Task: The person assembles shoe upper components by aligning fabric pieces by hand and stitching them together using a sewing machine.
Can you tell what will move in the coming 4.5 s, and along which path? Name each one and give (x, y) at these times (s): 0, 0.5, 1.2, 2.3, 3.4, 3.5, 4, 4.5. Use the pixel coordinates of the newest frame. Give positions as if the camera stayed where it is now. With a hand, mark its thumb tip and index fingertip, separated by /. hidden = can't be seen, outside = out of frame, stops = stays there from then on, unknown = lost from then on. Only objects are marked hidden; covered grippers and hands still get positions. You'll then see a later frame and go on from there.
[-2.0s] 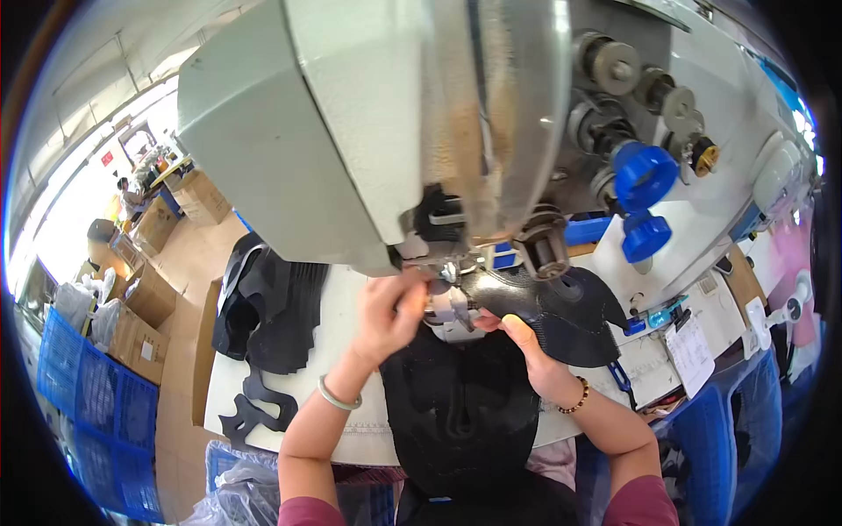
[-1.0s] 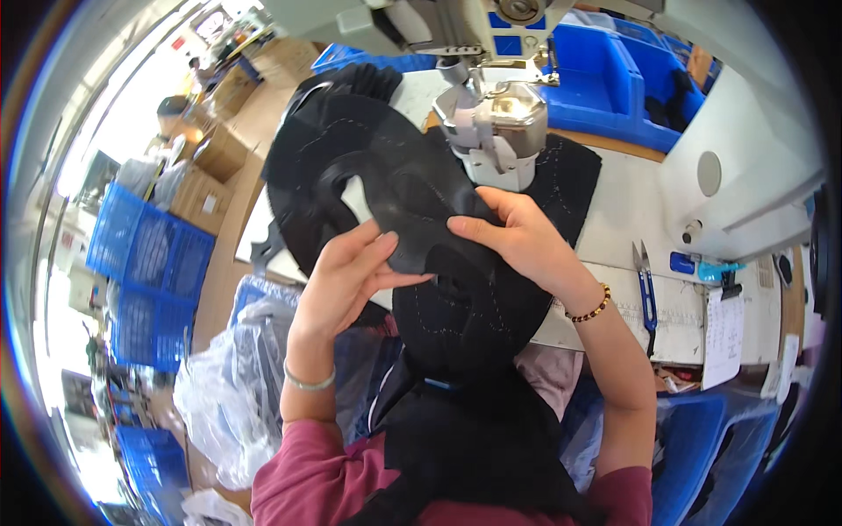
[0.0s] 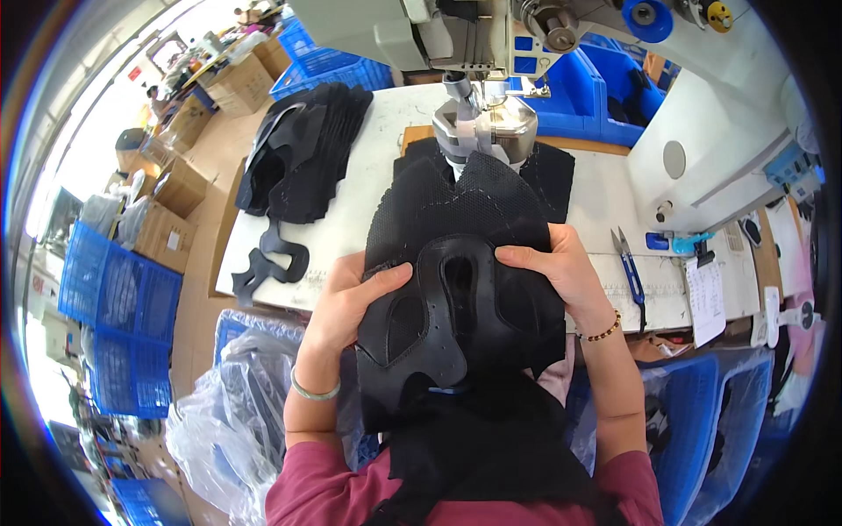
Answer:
black shoe upper with stitched eyelet overlay: (460, 287) (407, 255) (259, 117) (281, 136) stops
black mesh shoe upper: (478, 279) (478, 279) (478, 279) (448, 236) (526, 209) (525, 209) (523, 212) (525, 202)
left hand: (406, 267)/(413, 268) (376, 260)/(389, 263) (216, 136)/(222, 129) (394, 248)/(368, 213) (453, 184)/(496, 151) (455, 185)/(497, 153) (458, 184)/(496, 156) (462, 184)/(498, 156)
right hand: (502, 258)/(496, 247) (465, 247)/(462, 245) (431, 278)/(422, 251) (441, 219)/(439, 206) (562, 147)/(550, 144) (562, 152)/(546, 140) (567, 148)/(568, 154) (551, 173)/(533, 147)

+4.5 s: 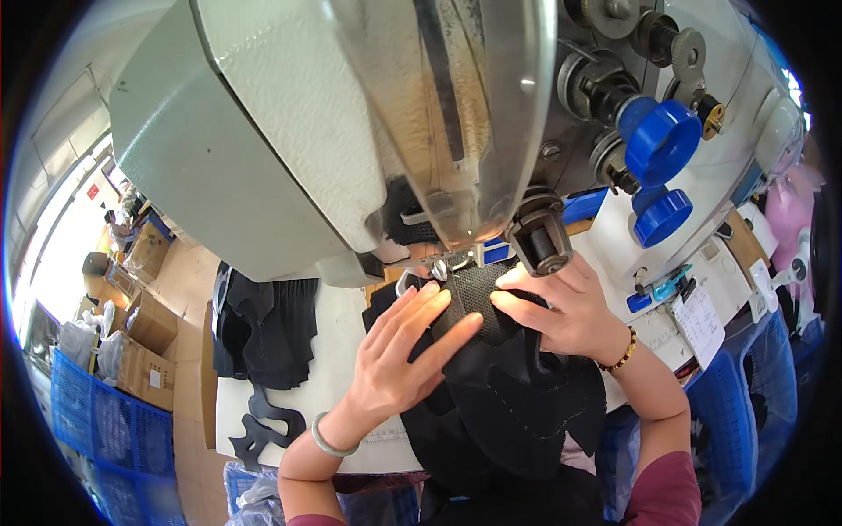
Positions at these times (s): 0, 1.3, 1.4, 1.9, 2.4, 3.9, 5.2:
black mesh shoe upper: (513, 368) (509, 356) (506, 357) (486, 355) (493, 346) (477, 291) (489, 315)
left hand: (442, 347)/(472, 318) (444, 339)/(468, 318) (440, 339)/(465, 315) (396, 335)/(433, 317) (468, 343)/(465, 307) (413, 314)/(426, 283) (421, 296)/(417, 272)
right hand: (527, 310)/(506, 299) (522, 283)/(497, 266) (520, 281)/(496, 264) (512, 280)/(494, 261) (523, 282)/(498, 262) (512, 333)/(493, 308) (451, 415)/(465, 324)

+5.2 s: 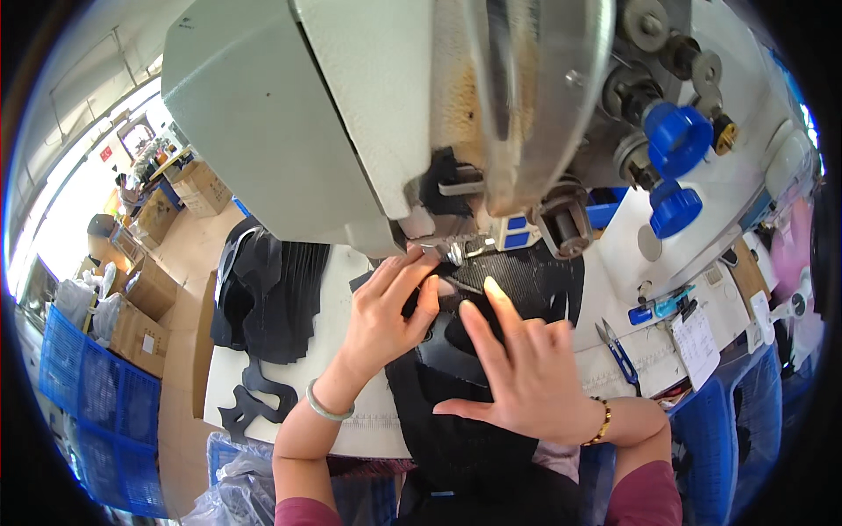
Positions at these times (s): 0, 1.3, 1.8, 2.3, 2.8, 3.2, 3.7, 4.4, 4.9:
black mesh shoe upper: (497, 305) (456, 299) (444, 301) (444, 294) (445, 291) (465, 291) (495, 321) (487, 335) (489, 338)
left hand: (432, 281)/(430, 258) (423, 323)/(446, 282) (439, 326)/(472, 292) (446, 308)/(468, 288) (444, 314)/(464, 282) (456, 317)/(478, 290) (450, 308)/(473, 289) (442, 309)/(470, 290) (446, 310)/(463, 299)
right hand: (449, 403)/(473, 311) (518, 288)/(497, 270) (533, 289)/(492, 274) (526, 290)/(495, 272) (528, 286)/(490, 265) (515, 318)/(497, 283) (540, 277)/(548, 298) (509, 313)/(492, 301) (489, 336)/(528, 371)

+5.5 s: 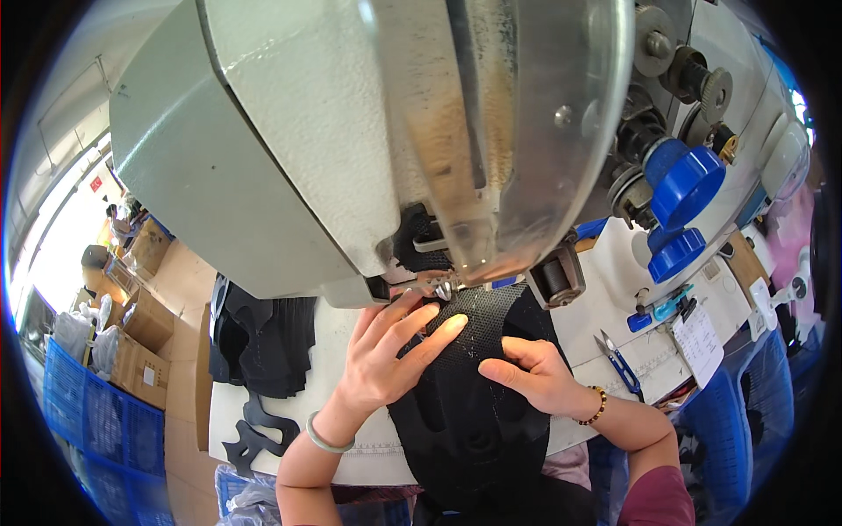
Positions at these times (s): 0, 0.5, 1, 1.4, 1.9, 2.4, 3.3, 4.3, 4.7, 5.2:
black mesh shoe upper: (480, 362) (486, 355) (539, 340) (485, 411) (474, 426) (445, 414) (485, 404) (480, 361) stops
black curved eyelet overlay piece: (262, 431) (262, 431) (262, 431) (262, 431) (264, 426) (181, 451) (478, 422) (489, 356) stops
left hand: (427, 341)/(455, 320) (422, 343)/(463, 320) (426, 351)/(442, 345) (280, 383)/(280, 378) (239, 399)/(238, 406) (159, 404)/(178, 408) (434, 390)/(413, 385) (424, 342)/(403, 325) stops
right hand: (480, 366)/(500, 386) (546, 263)/(560, 241) (652, 360)/(658, 320) (531, 489)/(515, 455) (485, 399)/(494, 348) (481, 368)/(486, 346) (479, 369)/(479, 353) (510, 374)/(519, 364) (506, 379)/(520, 367) (504, 383)/(528, 367)

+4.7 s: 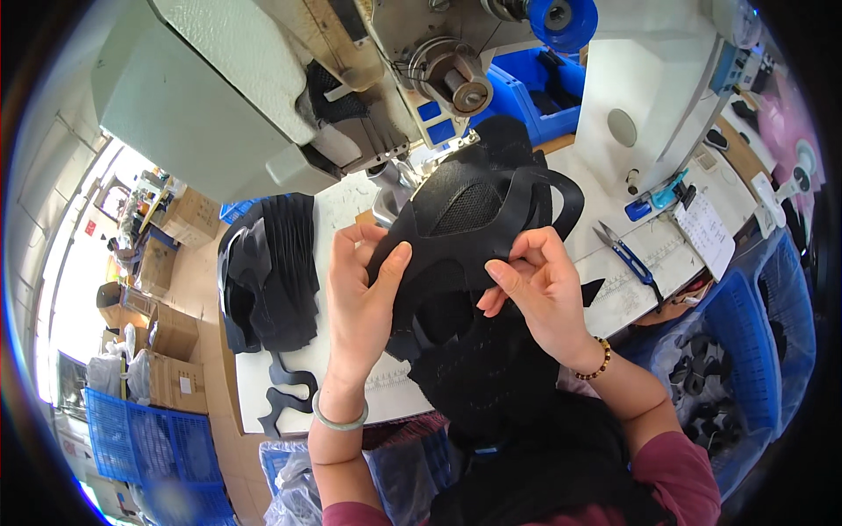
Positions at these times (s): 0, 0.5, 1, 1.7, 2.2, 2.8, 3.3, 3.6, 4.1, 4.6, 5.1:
black mesh shoe upper: (467, 254) (470, 250) (473, 245) (462, 233) (470, 225) (458, 228) (459, 234) (462, 238) (460, 241) (477, 236) (463, 258)
black curved eyelet overlay piece: (474, 245) (477, 245) (484, 242) (449, 244) (441, 231) (450, 216) (448, 211) (448, 211) (447, 191) (453, 224) (447, 244)
left hand: (401, 246)/(383, 235) (404, 246)/(385, 234) (404, 250)/(385, 232) (410, 244)/(362, 200) (410, 234)/(403, 216) (428, 231)/(417, 214) (432, 228)/(423, 210) (432, 234)/(422, 216) (432, 224)/(423, 205) (428, 265)/(439, 215) (403, 266)/(423, 221)
right hand: (497, 269)/(512, 257) (496, 275)/(519, 256) (496, 278)/(524, 263) (491, 255)/(473, 243) (494, 247)/(482, 232) (496, 224)/(498, 212) (488, 207)/(499, 196) (484, 211)/(501, 197) (481, 190)/(494, 183) (462, 235)/(476, 226) (570, 272)/(577, 243)

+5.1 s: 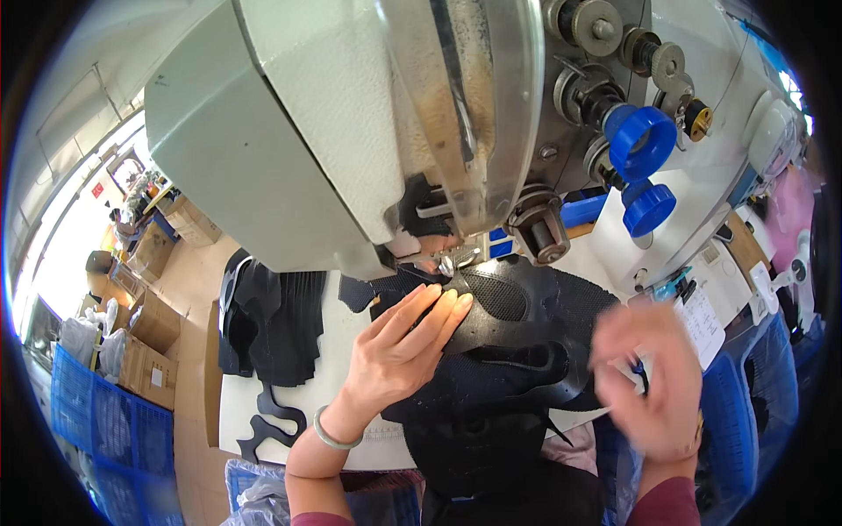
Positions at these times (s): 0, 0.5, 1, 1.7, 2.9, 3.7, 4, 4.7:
black mesh shoe upper: (493, 342) (516, 350) (510, 344) (514, 341) (508, 369) (503, 358) (497, 355) (492, 343)
black curved eyelet overlay piece: (493, 339) (509, 341) (505, 333) (506, 331) (492, 375) (483, 357) (475, 350) (481, 336)
left hand: (434, 338)/(464, 302) (477, 378)/(481, 354) (540, 409)/(529, 373) (546, 366)/(529, 380) (436, 325)/(434, 350) (428, 308)/(429, 334) (425, 286)/(424, 315) (458, 331)/(449, 306)
right hand: (595, 380)/(608, 358) (571, 340)/(574, 325) (563, 346)/(556, 324) (562, 330)/(549, 293) (557, 360)/(550, 346) (549, 346)/(541, 335) (543, 336)/(534, 326) (510, 339)/(508, 327)

